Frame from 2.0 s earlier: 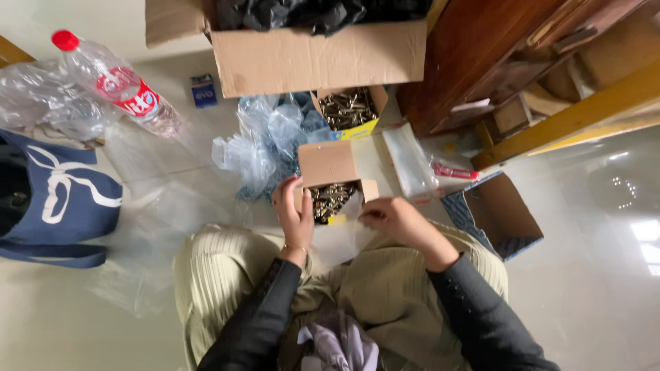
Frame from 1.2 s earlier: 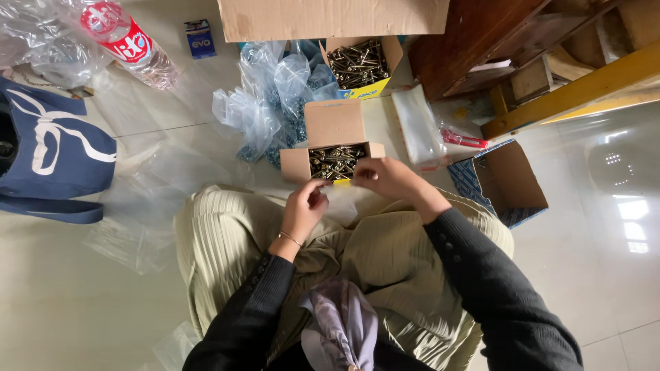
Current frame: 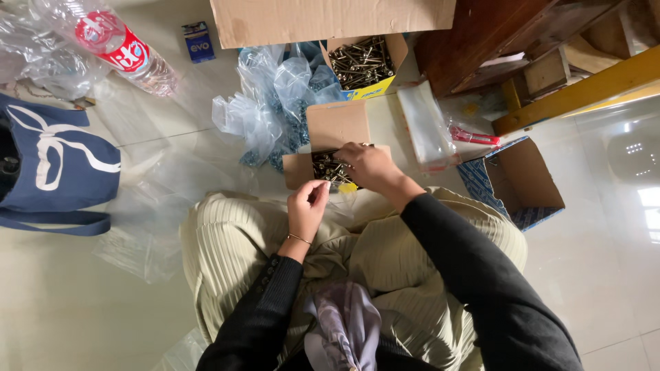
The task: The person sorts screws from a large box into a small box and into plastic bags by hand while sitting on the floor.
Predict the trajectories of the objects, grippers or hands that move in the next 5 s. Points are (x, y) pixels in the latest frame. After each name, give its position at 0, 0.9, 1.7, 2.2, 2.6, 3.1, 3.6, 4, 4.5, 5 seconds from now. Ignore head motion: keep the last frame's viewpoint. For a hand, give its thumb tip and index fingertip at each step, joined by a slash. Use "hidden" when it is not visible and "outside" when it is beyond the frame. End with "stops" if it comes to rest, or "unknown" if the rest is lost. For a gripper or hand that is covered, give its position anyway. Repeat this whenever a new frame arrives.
brass-colored screw: hidden (348, 162) (342, 195) hidden hidden hidden hidden hidden hidden hidden
brass-colored screw: hidden hidden hidden hidden hidden (344, 160) (342, 199) hidden hidden hidden
right hand: (345, 168)/(340, 156) (354, 166)/(352, 161) (347, 187)/(345, 182) (351, 170)/(350, 157) (353, 168)/(356, 163) (346, 166)/(347, 155) (346, 192)/(346, 178) (326, 159)/(331, 159) (338, 167)/(339, 157) (332, 177)/(333, 166)

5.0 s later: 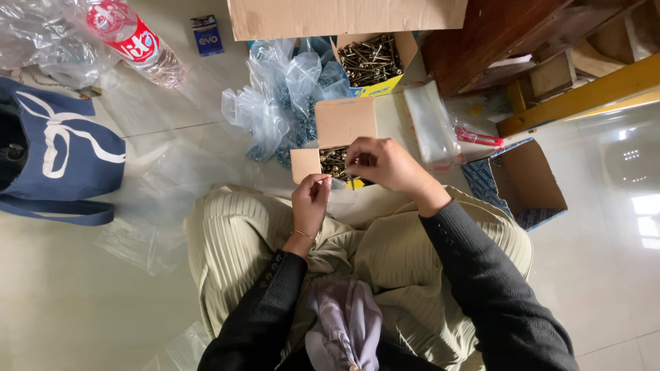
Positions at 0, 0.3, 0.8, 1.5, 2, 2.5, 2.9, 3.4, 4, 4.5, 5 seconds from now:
left hand: (327, 180)/(330, 177) (325, 181)/(327, 178) (335, 191)/(337, 188) (329, 183)/(330, 181) (325, 183)/(327, 179) (317, 181)/(319, 178) stops
right hand: (345, 171)/(346, 160) (346, 178)/(345, 173) (356, 167)/(346, 166) (351, 168)/(350, 165) (362, 164)/(357, 154) (347, 197)/(340, 190) (362, 173)/(359, 161) (364, 166)/(361, 159) (345, 167)/(348, 160) (362, 165)/(358, 154) (360, 164)/(356, 160)

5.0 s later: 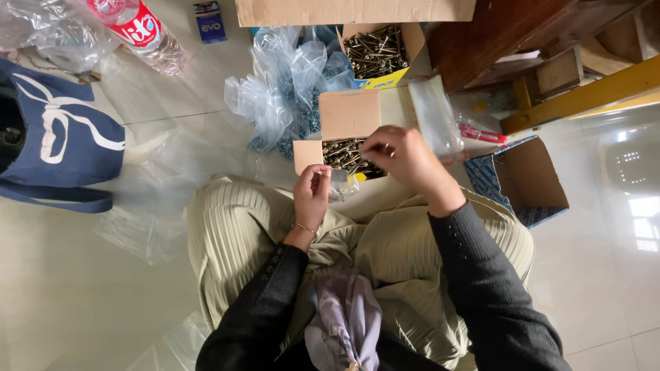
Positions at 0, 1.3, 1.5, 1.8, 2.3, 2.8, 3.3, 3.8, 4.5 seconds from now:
left hand: (326, 171)/(329, 168) (323, 176)/(327, 172) (319, 174)/(323, 171) (322, 173)/(325, 169) (325, 182)/(322, 163) (327, 184)/(326, 166) (325, 185)/(326, 168) (324, 183)/(327, 169) (334, 187)/(338, 165)
right hand: (366, 156)/(362, 151) (351, 192)/(348, 184) (353, 184)/(354, 177) (359, 165)/(355, 152) (361, 145)/(361, 138) (343, 166)/(346, 157) (350, 162)/(350, 150) (348, 160)/(350, 164) (333, 174)/(333, 168)

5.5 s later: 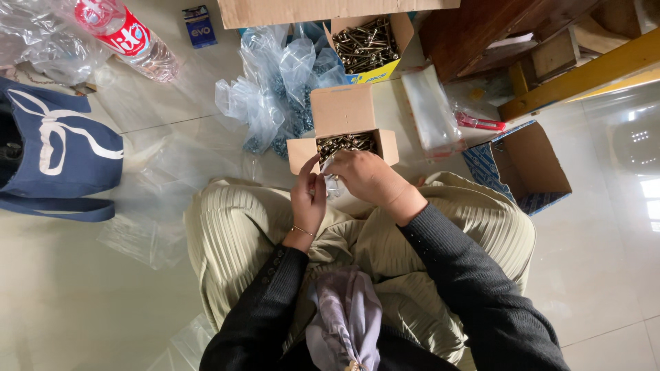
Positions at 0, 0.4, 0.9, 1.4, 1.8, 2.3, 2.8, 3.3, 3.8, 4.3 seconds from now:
left hand: (318, 178)/(318, 158) (319, 181)/(319, 159) (327, 186)/(331, 164) (329, 185)/(326, 159) stops
right hand: (337, 177)/(330, 175) (332, 190)/(332, 190) (353, 159)/(355, 151) (352, 161)/(353, 154) (357, 150)/(358, 140) (337, 172)/(341, 163) (349, 156)/(350, 147) (350, 140)/(352, 132) (355, 151)/(356, 136) (352, 147)/(349, 137)

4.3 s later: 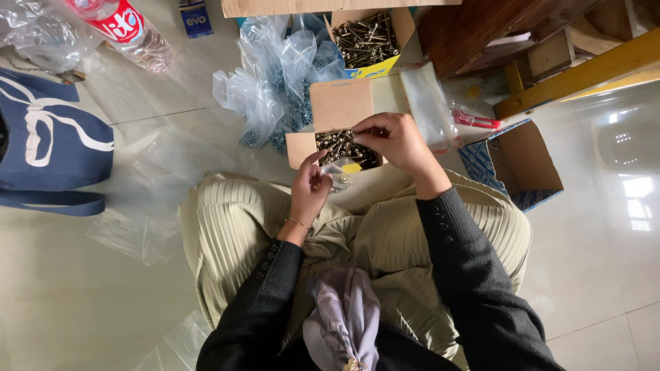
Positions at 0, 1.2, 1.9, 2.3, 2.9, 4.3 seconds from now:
clear plastic bag: (339, 175) (337, 175) (333, 180) (334, 181) (331, 180) (275, 147)
brass-colored screw: (360, 132) (348, 147) hidden hidden hidden hidden
brass-colored screw: hidden hidden hidden (362, 143) (344, 163) hidden
left hand: (327, 178)/(324, 154) (326, 179)/(324, 154) (323, 179)/(318, 151) (322, 180)/(319, 154) (321, 179)/(318, 150) (223, 121)/(225, 108)
right hand: (356, 140)/(353, 131) (354, 159)/(349, 143) (359, 158)/(356, 146) (367, 142)/(364, 135) (349, 161)/(349, 154) (358, 145)/(353, 136)

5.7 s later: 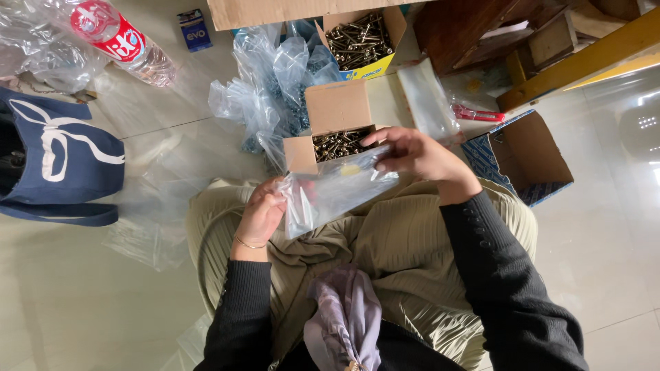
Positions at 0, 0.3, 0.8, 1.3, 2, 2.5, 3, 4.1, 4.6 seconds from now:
clear plastic bag: (335, 192) (333, 195) (349, 194) (344, 190) (325, 191) (334, 187) (328, 178) stops
left hand: (282, 202)/(286, 186) (313, 186)/(295, 179) (361, 196)/(346, 171) (352, 197)/(342, 181) (329, 184)/(326, 186) (337, 190)/(327, 180) (314, 173)/(312, 173) stops
right hand: (378, 170)/(364, 143) (352, 186)/(343, 155) (347, 190)/(333, 147) (354, 192)/(330, 159) (357, 174)/(346, 156) (351, 187)/(344, 175) (336, 143)/(336, 130) (344, 157)/(337, 141) (348, 132)/(350, 125)

